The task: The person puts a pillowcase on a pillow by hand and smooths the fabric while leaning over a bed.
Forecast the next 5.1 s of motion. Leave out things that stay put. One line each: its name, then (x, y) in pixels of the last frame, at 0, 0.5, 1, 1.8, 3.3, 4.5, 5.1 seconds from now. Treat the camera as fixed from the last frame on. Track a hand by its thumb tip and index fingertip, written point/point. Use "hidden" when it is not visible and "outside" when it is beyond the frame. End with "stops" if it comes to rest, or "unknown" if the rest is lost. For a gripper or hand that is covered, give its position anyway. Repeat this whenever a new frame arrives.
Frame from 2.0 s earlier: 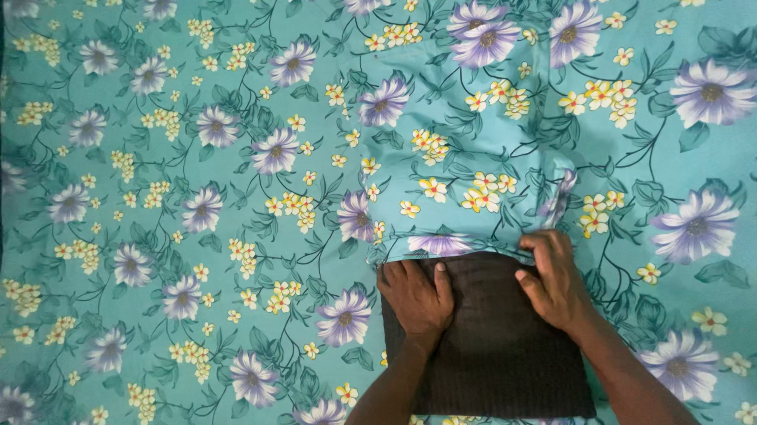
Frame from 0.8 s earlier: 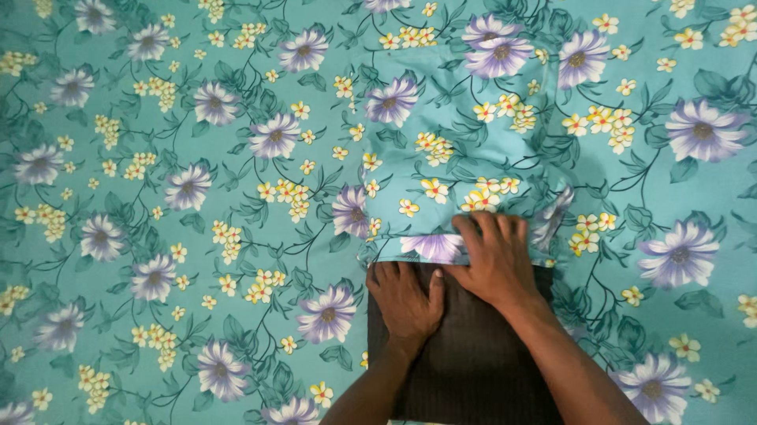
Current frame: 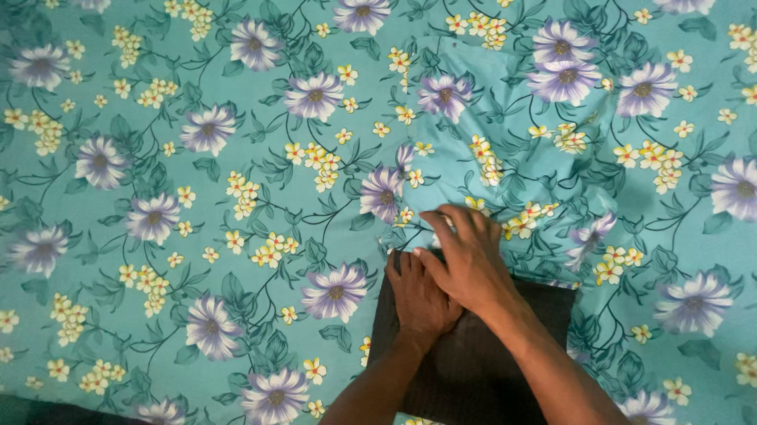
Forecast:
teal floral pillowcase: (503, 159) (509, 158) (518, 156) (455, 189) (606, 164) (575, 165) (587, 171)
dark brown striped pillow: (471, 345) (472, 349) (485, 338) (453, 356) (568, 340) (563, 358) (581, 360)
left hand: (461, 278)/(435, 252) (472, 275)/(438, 238) (429, 231)/(391, 222) (455, 274)/(405, 251) (664, 112)/(680, 38) (593, 272)/(585, 251) (602, 273)/(596, 238)
right hand: (420, 253)/(426, 217) (421, 236)/(424, 216) (526, 266)/(597, 238) (517, 240)/(516, 211) (591, 270)/(650, 246) (589, 274)/(644, 256) (587, 272)/(632, 266)

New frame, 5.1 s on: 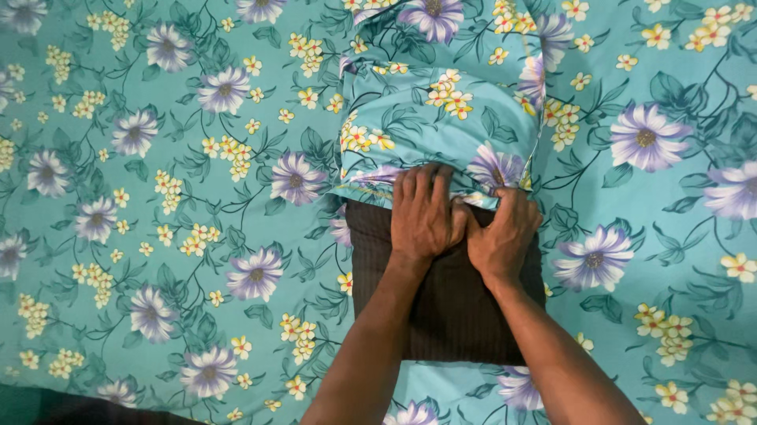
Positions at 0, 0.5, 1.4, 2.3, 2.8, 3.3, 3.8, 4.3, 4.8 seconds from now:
teal floral pillowcase: (440, 104) (445, 101) (449, 100) (439, 107) (438, 115) (434, 128) (435, 123) (440, 112) (441, 111)
dark brown striped pillow: (447, 283) (455, 285) (454, 280) (450, 285) (450, 288) (440, 305) (434, 307) (433, 305) (453, 296)
left hand: (459, 201)/(446, 168) (466, 190)/(451, 187) (396, 178)/(386, 173) (374, 189)/(369, 184) (380, 189)/(369, 174) (384, 191)/(374, 178) (386, 196)/(381, 200) (396, 190)/(376, 163) (412, 191)/(402, 172)
right hand: (459, 204)/(496, 193) (469, 204)/(486, 189) (478, 203)/(500, 188) (479, 205)/(496, 181) (485, 201)/(509, 184) (402, 221)/(387, 187) (406, 222)/(401, 195) (415, 210)/(426, 175) (437, 210)/(452, 180)

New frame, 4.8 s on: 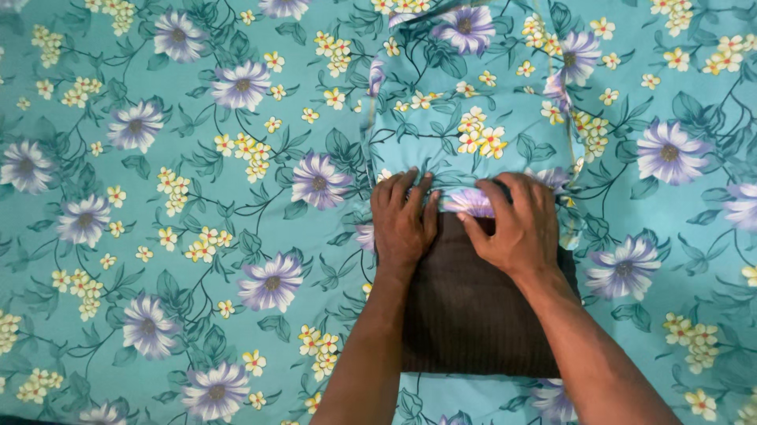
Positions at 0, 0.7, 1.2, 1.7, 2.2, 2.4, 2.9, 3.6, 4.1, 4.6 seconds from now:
teal floral pillowcase: (471, 116) (476, 118) (479, 126) (461, 131) (461, 131) (466, 123) (471, 125) (468, 120) (464, 124) (458, 133)
left hand: (437, 194)/(429, 175) (482, 194)/(463, 180) (493, 210)/(481, 174) (496, 228)/(485, 196) (493, 228)/(479, 210) (497, 223)/(479, 188) (501, 222)/(482, 178) (500, 220)/(482, 176) (502, 213)/(481, 172) (493, 220)/(474, 184)
right hand: (462, 212)/(479, 183) (503, 198)/(512, 194) (517, 215)/(536, 188) (512, 219)/(518, 205) (507, 220)/(518, 214) (510, 219)/(525, 203) (511, 221)/(523, 190) (511, 219)/(524, 189) (511, 213)/(521, 187) (512, 210)/(523, 185)

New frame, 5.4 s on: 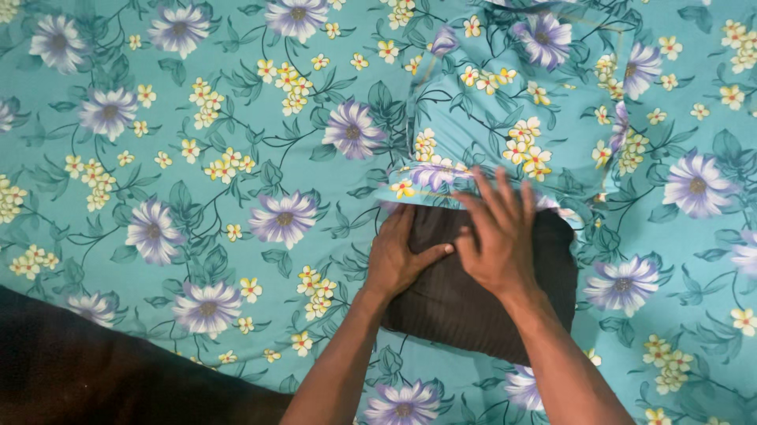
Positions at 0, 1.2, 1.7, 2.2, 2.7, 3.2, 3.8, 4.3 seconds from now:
teal floral pillowcase: (520, 109) (516, 125) (525, 118) (545, 136) (520, 133) (522, 134) (540, 144) (559, 153)
dark brown striped pillow: (473, 289) (478, 292) (489, 292) (500, 310) (481, 292) (485, 299) (480, 301) (519, 315)
left hand: (448, 251)/(409, 201) (428, 236)/(420, 206) (481, 239)/(454, 214) (514, 266)/(505, 238) (585, 303)/(570, 250) (583, 293)/(566, 255) (565, 280)/(555, 266) (511, 264)/(504, 246)
right hand: (463, 229)/(460, 193) (396, 223)/(397, 195) (511, 214)/(508, 200) (514, 253)/(520, 230) (599, 250)/(600, 233) (578, 272)/(578, 261) (590, 302)/(603, 293) (550, 276)/(564, 235)

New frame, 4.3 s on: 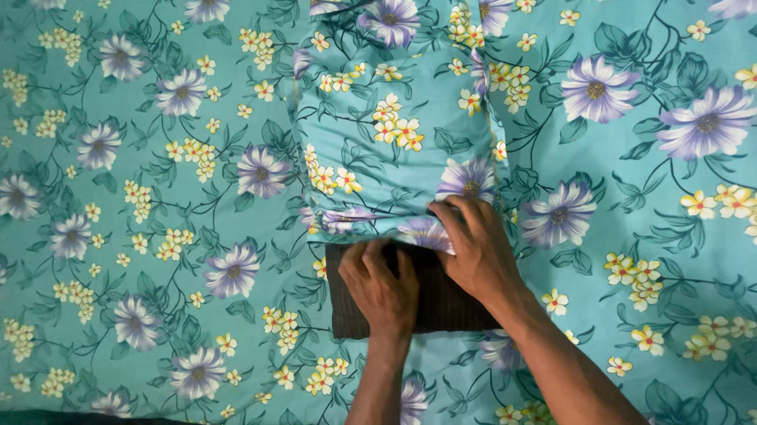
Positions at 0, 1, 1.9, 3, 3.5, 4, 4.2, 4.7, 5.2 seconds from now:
teal floral pillowcase: (400, 130) (381, 131) (378, 133) (333, 137) (372, 129) (385, 130) (387, 127) (390, 127) (390, 121)
left hand: (399, 248)/(378, 236) (356, 250)/(339, 210) (341, 266)/(325, 248) (275, 224)/(264, 207) (332, 178)/(329, 168) (331, 180)/(329, 171) (335, 181)/(332, 173) (362, 183)/(353, 163) (370, 193)/(363, 161)
right hand: (445, 245)/(433, 204) (394, 241)/(411, 201) (308, 210)/(304, 192) (314, 182)/(300, 148) (359, 166)/(355, 159) (366, 169)/(363, 159) (374, 173)/(370, 163) (375, 179)/(377, 168) (377, 176)/(375, 155)

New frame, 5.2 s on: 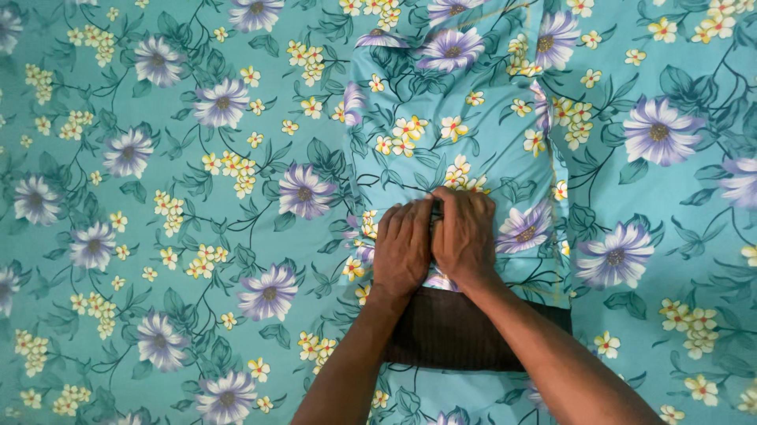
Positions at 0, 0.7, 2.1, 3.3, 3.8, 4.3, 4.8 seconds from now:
teal floral pillowcase: (455, 159) (464, 174) (467, 172) (481, 176) (484, 175) (485, 179) (477, 173)
left hand: (430, 228)/(425, 197) (485, 227)/(461, 205) (504, 227)/(482, 192) (507, 225)/(486, 199) (509, 227)/(486, 199) (493, 227)/(482, 198) (482, 225)/(472, 190)
right hand: (439, 212)/(439, 192) (529, 202)/(523, 188) (550, 190)/(548, 184) (534, 197)/(538, 191) (526, 203)/(535, 184) (507, 188)/(513, 164) (492, 189)/(505, 164)

